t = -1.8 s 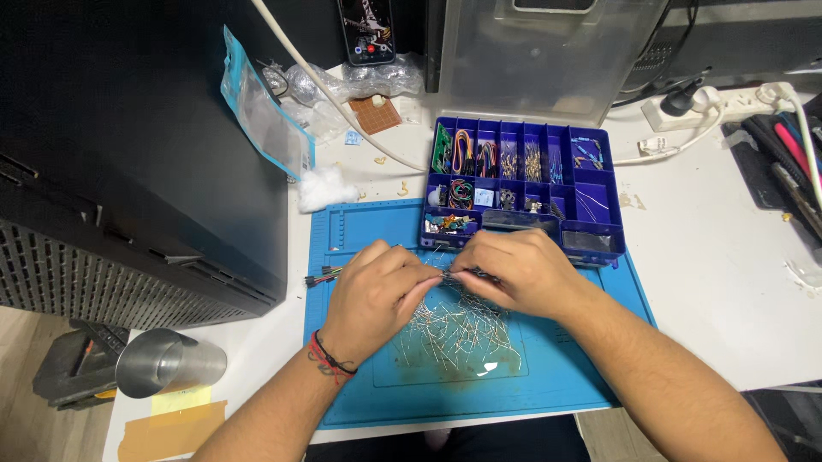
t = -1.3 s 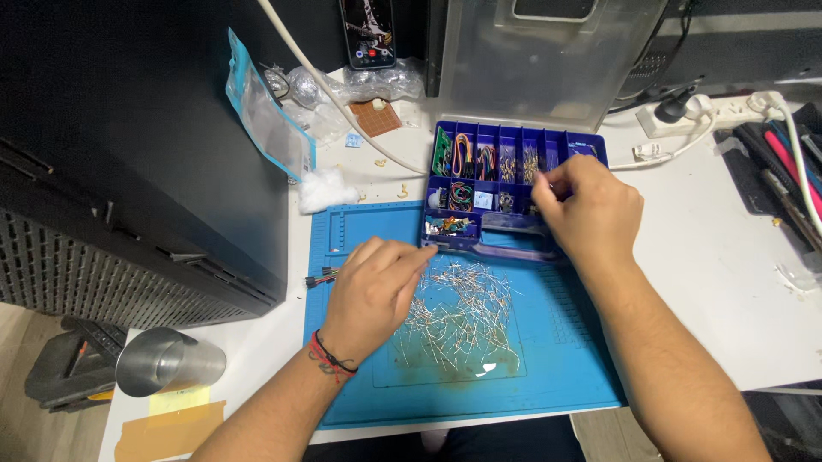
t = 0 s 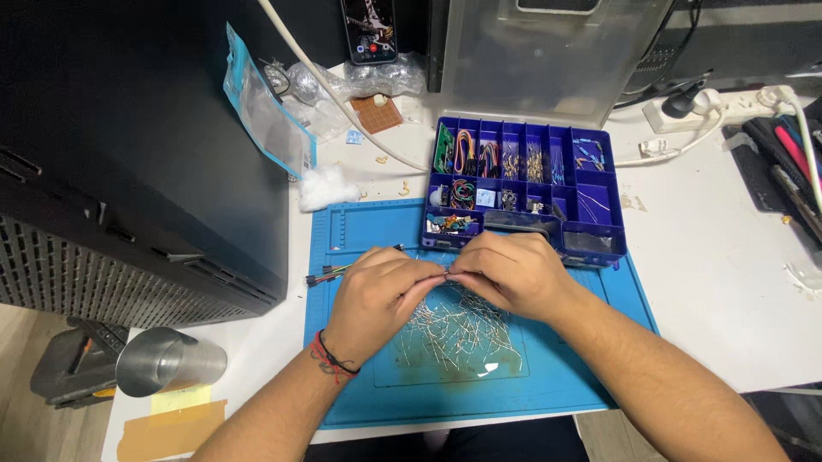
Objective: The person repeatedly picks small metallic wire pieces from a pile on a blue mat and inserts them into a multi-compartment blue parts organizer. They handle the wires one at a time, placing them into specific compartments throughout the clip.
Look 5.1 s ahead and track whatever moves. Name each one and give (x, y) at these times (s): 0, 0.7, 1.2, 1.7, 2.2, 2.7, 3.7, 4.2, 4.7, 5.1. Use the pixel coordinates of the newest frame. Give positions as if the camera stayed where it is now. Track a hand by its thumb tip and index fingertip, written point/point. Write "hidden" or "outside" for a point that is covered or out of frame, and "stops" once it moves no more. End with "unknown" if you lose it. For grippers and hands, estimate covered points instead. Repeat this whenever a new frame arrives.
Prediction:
small metal wire piece: (447, 272) (447, 275) (452, 277) (452, 279) (451, 279) (449, 281) (537, 167) hidden hidden hidden
left hand: (437, 277)/(443, 270) (436, 273)/(440, 273) (442, 280)/(453, 272) (441, 280)/(452, 275) (440, 282)/(451, 280) (439, 282)/(450, 281) (410, 247)/(414, 241) (411, 280)/(419, 279) (409, 305)/(411, 304) (427, 284)/(420, 288)
right hand: (452, 267)/(454, 269) (453, 273)/(459, 273) (454, 273)/(460, 275) (452, 276)/(456, 276) (450, 277)/(458, 281) (454, 277)/(453, 282) (540, 168)/(547, 169) (532, 169)/(542, 146) (454, 260)/(450, 256) (445, 309)/(447, 277)

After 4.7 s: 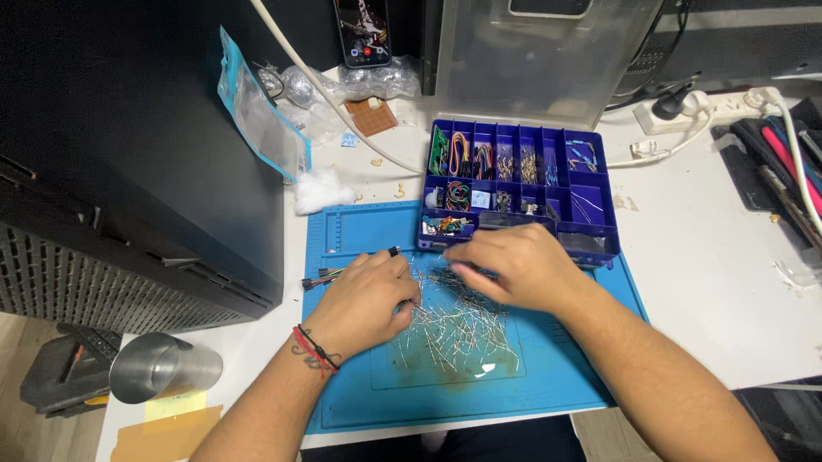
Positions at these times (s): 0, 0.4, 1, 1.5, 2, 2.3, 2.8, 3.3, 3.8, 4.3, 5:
small metal wire piece: hidden (429, 281) (437, 277) (443, 268) (441, 273) (440, 275) (443, 276) (443, 281) (444, 282) (442, 283) (447, 275)
left hand: (406, 307)/(409, 306) (424, 285)/(417, 290) (423, 275)/(425, 276) (430, 280)/(430, 260) (431, 277)/(439, 271) (434, 281)/(440, 278) (432, 277)/(438, 274) (434, 285)/(444, 280) (437, 288)/(445, 281) (434, 287)/(444, 281) (429, 277)/(435, 273)
right hand: (452, 262)/(447, 258) (443, 310)/(444, 278) (448, 283)/(452, 274) (455, 263)/(456, 265) (449, 271)/(447, 270) (453, 264)/(447, 270) (456, 269)/(453, 260) (452, 280)/(454, 283) (448, 277)/(450, 278) (447, 279)/(449, 285) (456, 271)/(457, 273)

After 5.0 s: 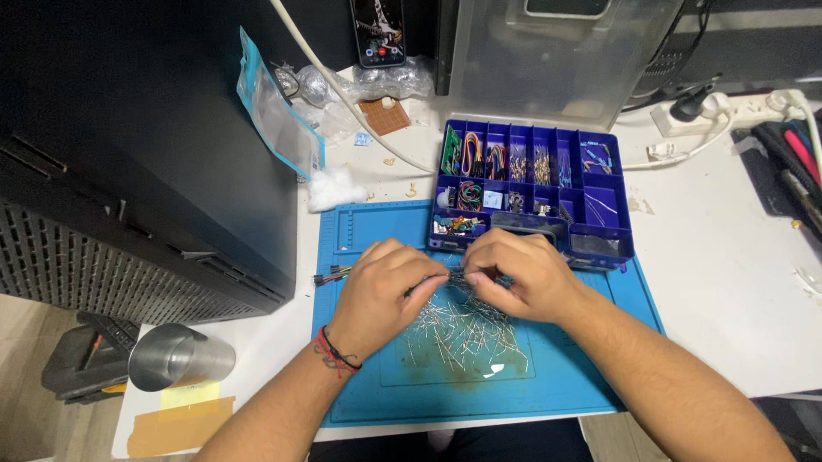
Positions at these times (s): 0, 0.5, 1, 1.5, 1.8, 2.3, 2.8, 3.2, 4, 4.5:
small metal wire piece: (457, 273) (510, 204) hidden hidden hidden hidden hidden hidden hidden hidden
left hand: (440, 275)/(446, 271) (437, 268)/(437, 242) (433, 269)/(438, 258) (422, 306)/(430, 287) (425, 301)/(420, 302) (439, 284)/(445, 277) (447, 284)/(455, 272) (448, 283)/(446, 279) (442, 270)/(450, 265) (444, 278)/(445, 275)
right hand: (466, 270)/(468, 272) (513, 203)/(517, 206) (564, 166)/(561, 145) (502, 217)/(489, 197) (481, 243)/(472, 238) (454, 292)/(460, 282) (464, 277)/(474, 281) (457, 281)/(455, 278) (463, 266)/(460, 270) (463, 272)/(463, 271)

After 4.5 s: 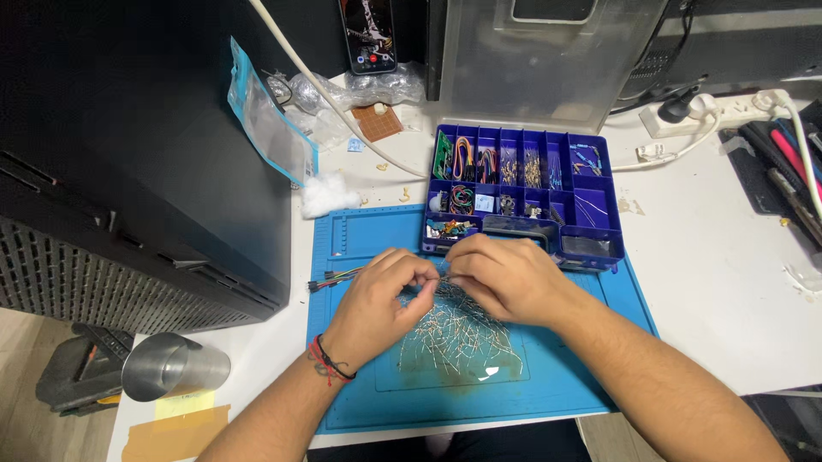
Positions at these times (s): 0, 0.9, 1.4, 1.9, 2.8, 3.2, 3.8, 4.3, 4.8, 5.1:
small metal wire piece: (444, 276) (442, 276) (423, 262) (442, 273) stops
left hand: (436, 282)/(436, 279) (434, 279)/(435, 279) (416, 266)/(420, 265) (439, 286)/(440, 273) (433, 273)/(436, 271) (431, 273)/(437, 272) (433, 277)/(437, 274) (430, 273)/(436, 267) stops
right hand: (455, 276)/(454, 275) (452, 272)/(454, 275) (466, 256)/(468, 247) (448, 269)/(448, 268) (446, 277)/(444, 270) (448, 269)/(446, 270) (451, 269)/(452, 274) (458, 266)/(455, 256) (451, 266)/(448, 271) (449, 270)/(450, 271)

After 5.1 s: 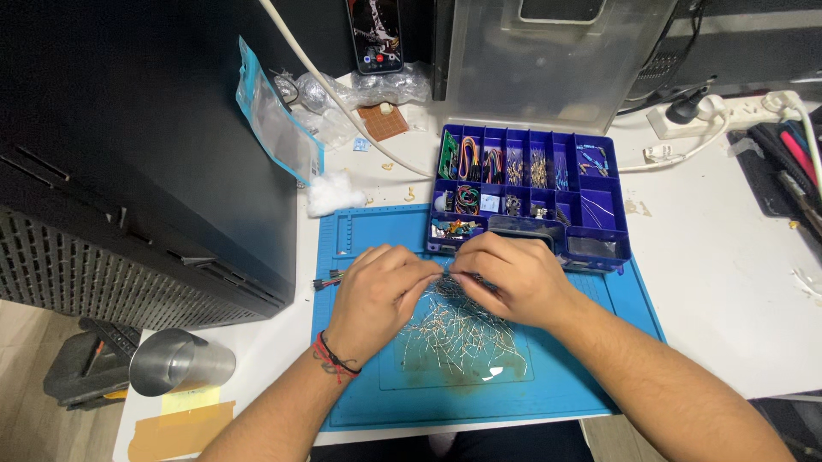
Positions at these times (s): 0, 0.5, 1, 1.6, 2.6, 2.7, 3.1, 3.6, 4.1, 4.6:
small metal wire piece: (446, 272) (457, 254) (548, 171) hidden hidden hidden hidden hidden hidden hidden
left hand: (431, 272)/(439, 268) (428, 268)/(432, 262) (434, 277)/(436, 272) (412, 281)/(419, 267) (444, 296)/(445, 271) (445, 299)/(444, 284) (455, 311)/(469, 281) (452, 299)/(444, 292) (448, 291)/(435, 297) (449, 292)/(440, 296)
right hand: (454, 269)/(455, 270) (465, 256)/(467, 258) (552, 173)/(560, 177) (516, 213)/(502, 199) (497, 229)/(481, 226) (497, 227)/(483, 224) (502, 225)/(488, 219) (502, 284)/(522, 297) (459, 358)/(500, 338) (451, 344)/(504, 333)

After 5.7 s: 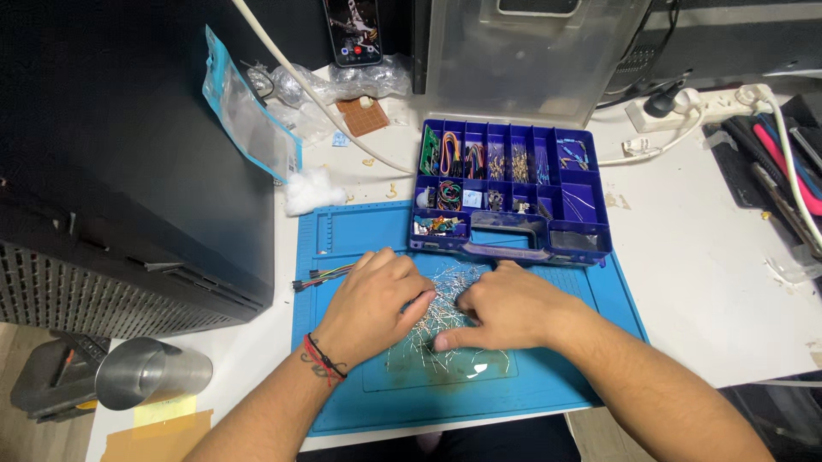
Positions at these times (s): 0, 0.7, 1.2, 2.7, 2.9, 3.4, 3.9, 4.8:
small metal wire piece: hidden hidden hidden (437, 290) (440, 288) (431, 273) (445, 257) (519, 167)
left hand: (434, 295)/(422, 297) (434, 295)/(424, 299) (433, 296)/(423, 298) (431, 297)/(430, 284) (431, 297)/(436, 272) (423, 274)/(427, 268) (408, 260)/(415, 257) (416, 294)/(429, 284)
right hand: (432, 348)/(488, 334) (427, 338)/(486, 332) (434, 327)/(493, 335) (458, 309)/(455, 302) (449, 302)/(451, 288) (446, 279)/(448, 276) (455, 258)/(455, 256) (518, 169)/(524, 167)

